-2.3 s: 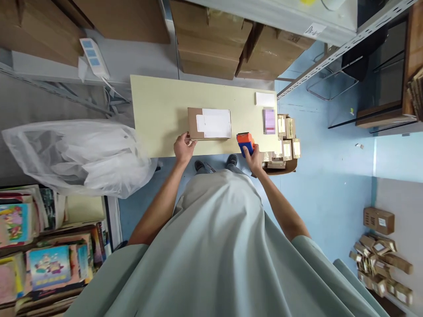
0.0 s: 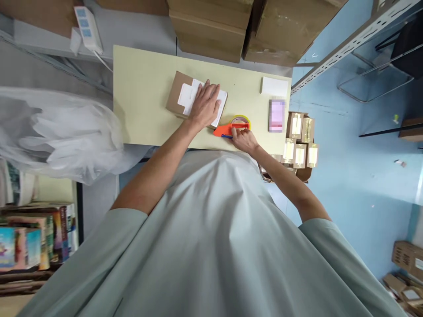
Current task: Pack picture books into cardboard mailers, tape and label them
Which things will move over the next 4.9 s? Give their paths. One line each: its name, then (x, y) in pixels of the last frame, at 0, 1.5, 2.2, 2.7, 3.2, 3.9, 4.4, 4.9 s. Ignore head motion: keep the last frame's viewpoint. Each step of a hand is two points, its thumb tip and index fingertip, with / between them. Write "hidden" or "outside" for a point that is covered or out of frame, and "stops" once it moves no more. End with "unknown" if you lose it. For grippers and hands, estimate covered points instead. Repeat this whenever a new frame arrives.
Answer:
cardboard mailer with white label: (196, 100) (198, 95) (197, 103) (197, 101) (194, 106) (194, 108) (194, 109) (191, 87)
orange and blue tape dispenser: (233, 129) (227, 116) (250, 114) (241, 106) (225, 132) (244, 108) (236, 96) (233, 74)
left hand: (225, 102)/(225, 89) (222, 88)/(222, 81) (217, 116)/(226, 111) (215, 85)/(203, 79) (218, 120)/(220, 112) (217, 127)/(218, 117) (216, 127)/(217, 117) (224, 94)/(224, 78)
right hand: (228, 137)/(232, 129) (229, 121)/(226, 118) (249, 119)/(249, 116) (243, 111)/(240, 108) (226, 137)/(220, 137) (241, 115)/(242, 111) (231, 100)/(227, 104) (231, 74)/(241, 84)

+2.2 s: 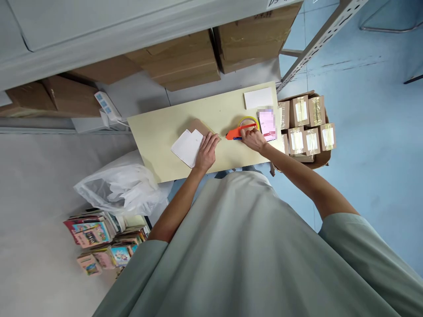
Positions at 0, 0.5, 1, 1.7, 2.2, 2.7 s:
cardboard mailer with white label: (194, 144) (194, 141) (193, 147) (194, 147) (194, 147) (183, 149)
orange and blue tape dispenser: (243, 130) (232, 127) (225, 153) (235, 129) (225, 122) (211, 123)
left hand: (213, 147)/(220, 138) (203, 125)/(193, 119) (215, 150)/(215, 140) (216, 154)/(215, 144) (216, 154)/(215, 144) (209, 143)/(205, 129)
right hand: (243, 137)/(243, 131) (235, 132)/(233, 127) (227, 159)/(223, 157) (233, 137)/(235, 130) (220, 130)/(219, 130) (208, 127)/(222, 124)

